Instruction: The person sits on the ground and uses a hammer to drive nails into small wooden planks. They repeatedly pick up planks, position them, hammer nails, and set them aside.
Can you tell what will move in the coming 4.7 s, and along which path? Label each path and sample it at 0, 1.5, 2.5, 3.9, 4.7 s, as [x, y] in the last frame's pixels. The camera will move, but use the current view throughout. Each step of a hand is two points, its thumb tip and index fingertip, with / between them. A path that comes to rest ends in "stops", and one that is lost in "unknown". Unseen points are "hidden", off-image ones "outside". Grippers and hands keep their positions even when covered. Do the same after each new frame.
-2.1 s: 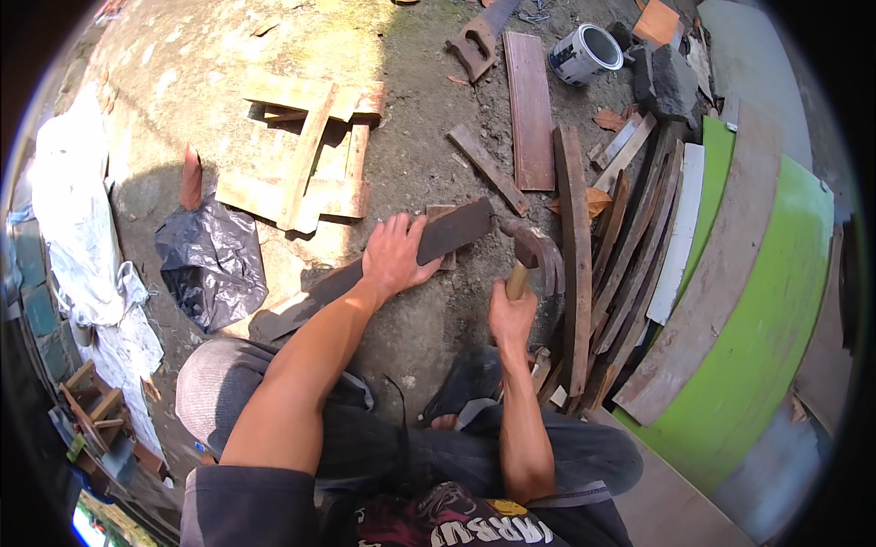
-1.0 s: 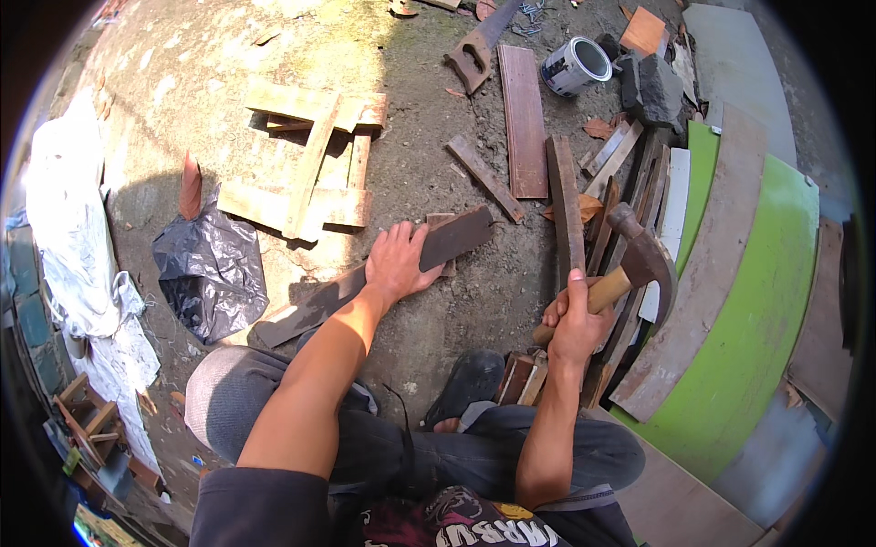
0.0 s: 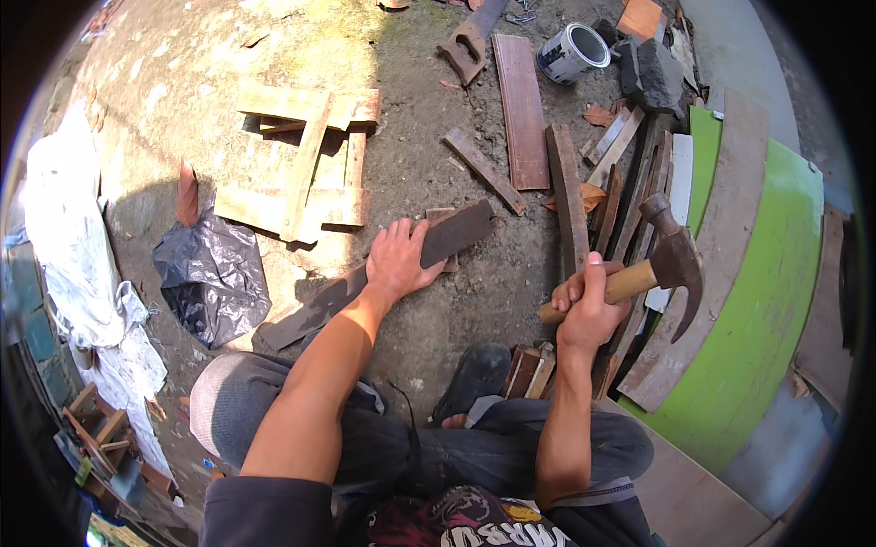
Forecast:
claw hammer with wooden handle: [637, 279] [525, 260] [596, 281] [571, 294] [565, 314]
brown plank with white cross marking and dark back: [374, 275] [371, 273] [372, 271] [383, 254] [391, 260]
right hand: [596, 255]/[589, 276] [508, 267]/[509, 282] [559, 267]/[550, 283] [540, 298]/[540, 313] [537, 315]/[533, 328]

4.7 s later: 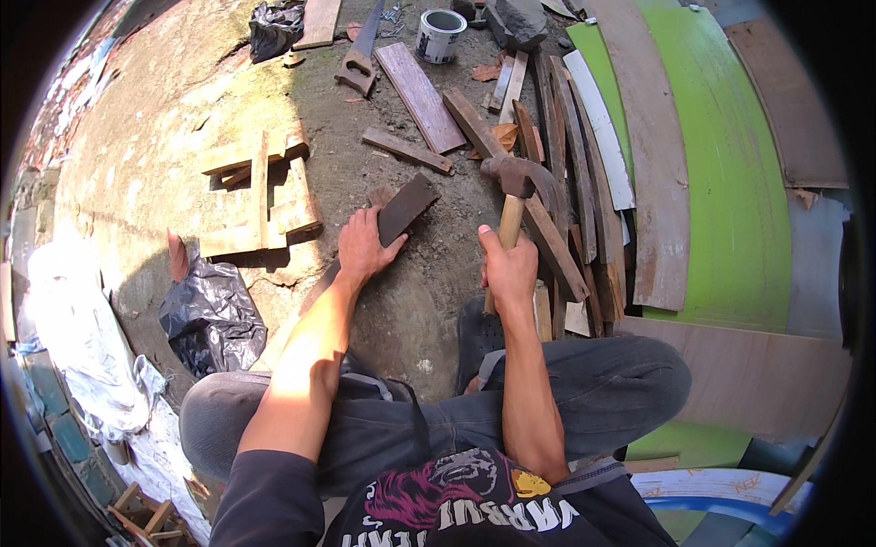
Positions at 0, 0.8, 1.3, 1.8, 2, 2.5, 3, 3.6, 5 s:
claw hammer with wooden handle: [512, 219] [471, 225] [473, 238] [470, 248] [467, 253] [469, 263] [508, 212] [541, 149] [418, 258]
brown plank with white cross marking and dark back: [356, 253] [358, 257] [353, 255] [335, 249] [337, 249] [336, 252] [334, 258] stops
left hand: [403, 238]/[378, 208] [406, 244]/[384, 214] [400, 245]/[379, 209] [368, 212]/[357, 205] [385, 228]/[362, 208] [365, 217]/[356, 214] [376, 243]/[350, 212] [376, 248]/[355, 219] [375, 254]/[356, 222]
right hand: [486, 230]/[491, 246] [451, 229]/[460, 240] [454, 245]/[458, 257] [454, 248]/[454, 265] [452, 254]/[453, 269] [450, 268]/[452, 277] [487, 218]/[492, 219] [513, 160]/[527, 174] [413, 281]/[427, 284]

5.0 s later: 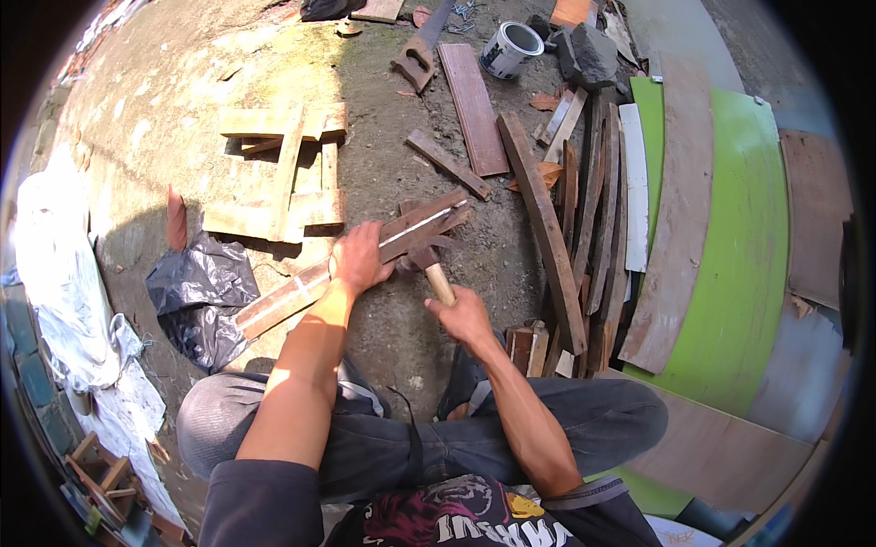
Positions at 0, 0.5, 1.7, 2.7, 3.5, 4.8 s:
claw hammer with wooden handle: [438, 280] [486, 283] [421, 296] [565, 239] [578, 261] [522, 274]
brown plank with white cross marking and dark back: [352, 260] [352, 258] [358, 263] [358, 251] [369, 231] [372, 224]
left hand: [394, 262]/[382, 226] [395, 258]/[383, 217] [373, 273]/[366, 234] [377, 261]/[362, 226] [392, 241]/[369, 210] [415, 211]/[353, 191]
right hand: [430, 304]/[440, 307] [471, 291]/[480, 287] [423, 312]/[444, 303] [555, 247]/[562, 260] [579, 273]/[601, 277] [539, 236]/[556, 215]

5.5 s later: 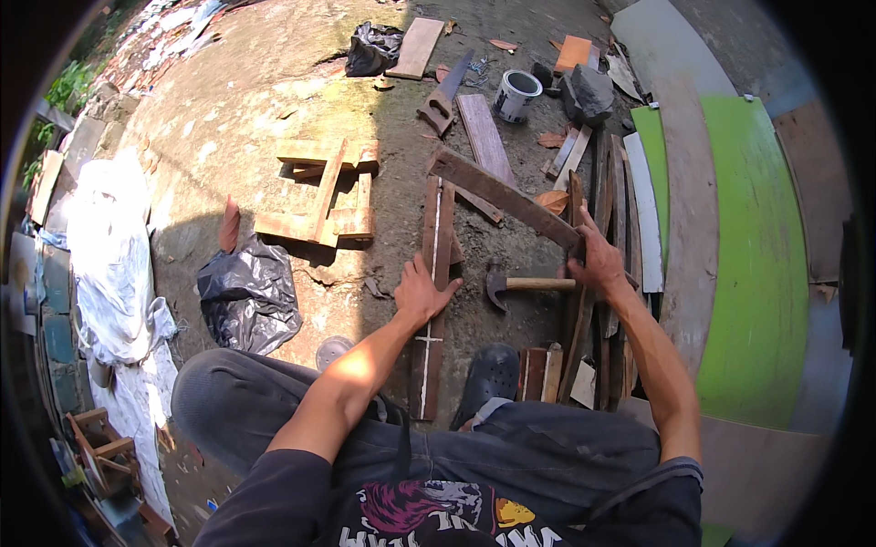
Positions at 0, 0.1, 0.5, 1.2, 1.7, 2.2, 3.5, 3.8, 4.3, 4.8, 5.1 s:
claw hammer with wooden handle: [526, 283] [526, 283] [526, 283] [513, 282] [510, 287] [539, 261] [523, 192] [495, 170] [452, 184] [442, 167] [431, 152]
brown plank with white cross marking and dark back: [433, 294] [430, 294] [428, 290] [421, 267] stops
long wooden beam with white-striped dark gray face: [527, 211] [496, 238] [475, 225] [461, 223] [471, 235] [479, 237] [477, 236] stops
left hand: [458, 282]/[415, 255] [457, 284]/[418, 257] [433, 301]/[429, 267] [404, 234]/[401, 199] [410, 241]/[407, 208] [412, 242]/[417, 209] [420, 230]/[436, 208] [421, 237]/[432, 213] [418, 232]/[430, 204] [426, 230]/[429, 203] [433, 196]/[411, 210]
right hand: [571, 259]/[580, 226] [547, 264]/[550, 230] [495, 229]/[491, 215] [527, 304]/[534, 280] [536, 315]/[544, 297] [574, 286]/[564, 276] [548, 170]/[550, 192] [524, 144]/[522, 171] [479, 124]/[480, 158] [477, 114]/[473, 150] [466, 130]/[455, 160]

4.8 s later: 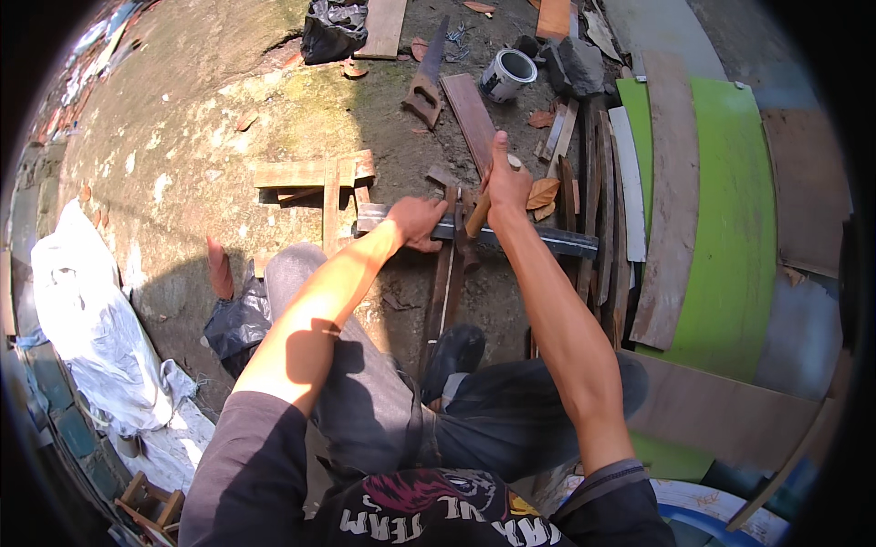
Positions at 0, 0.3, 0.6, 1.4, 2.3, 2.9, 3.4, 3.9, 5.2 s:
claw hammer with wooden handle: [479, 213] [481, 222] [475, 222] [480, 260] [579, 334] [527, 364] [535, 364] [599, 398] [622, 273]
long wooden beam with white-striped dark gray face: [478, 232] [479, 233] [479, 233] [481, 242] [497, 239] [492, 235] [482, 226] [488, 248] [499, 195]
left hand: [438, 239]/[436, 210] [442, 205]/[418, 218] [435, 200]/[415, 216] [435, 203]/[415, 214] [502, 217]/[508, 234] [466, 214]/[459, 222] [421, 206]/[405, 177] [434, 269]/[416, 231] [436, 226]/[382, 222]
right hand: [498, 134]/[492, 170] [499, 168]/[486, 197] [482, 184]/[478, 211] [504, 289]/[490, 302] [661, 372]/[627, 388] [568, 330]/[546, 367] [576, 333]/[549, 368] [668, 372]/[637, 412] [632, 216]/[620, 256]

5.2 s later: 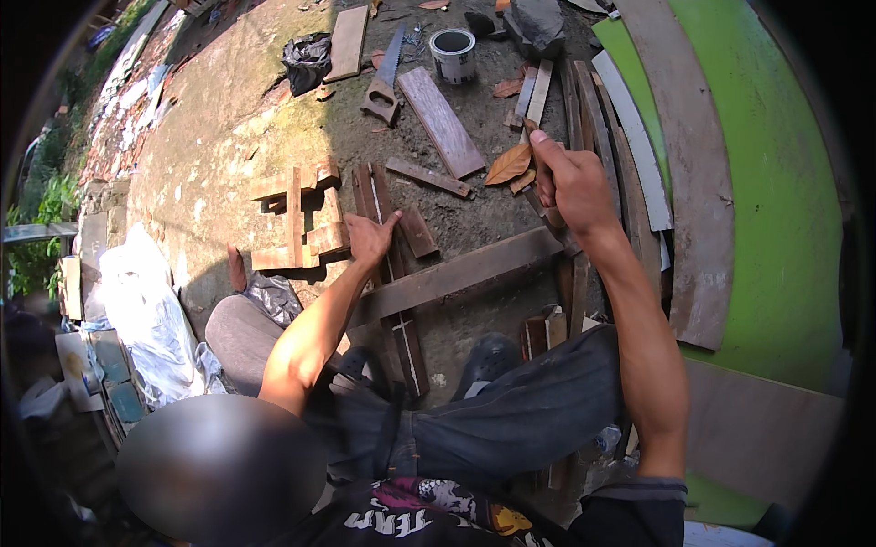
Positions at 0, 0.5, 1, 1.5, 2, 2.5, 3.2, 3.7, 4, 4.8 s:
claw hammer with wooden handle: [556, 216] [555, 235] [532, 239] [518, 251] [508, 254] [514, 263] [514, 254] [491, 243] [472, 253] [500, 237]
brown plank with white cross marking and dark back: [387, 273] [345, 151] [274, 123] [370, 279] [358, 298] [355, 285] stops
left hand: [401, 214]/[353, 217] [362, 76]/[303, 73] outside [410, 257]/[397, 217] [410, 264]/[387, 240] [400, 252]/[378, 241] [408, 265]/[388, 233] [409, 267]/[389, 241] [407, 268]/[388, 246] [406, 269]/[385, 250]
right hand: [537, 131]/[549, 194] [532, 140]/[541, 206] [506, 144]/[523, 209] [498, 153]/[516, 212] [509, 217]/[517, 241] [526, 275]/[528, 277] [499, 264]/[510, 267] [475, 237]/[480, 249] [463, 253]/[468, 259] [474, 242]/[479, 246]

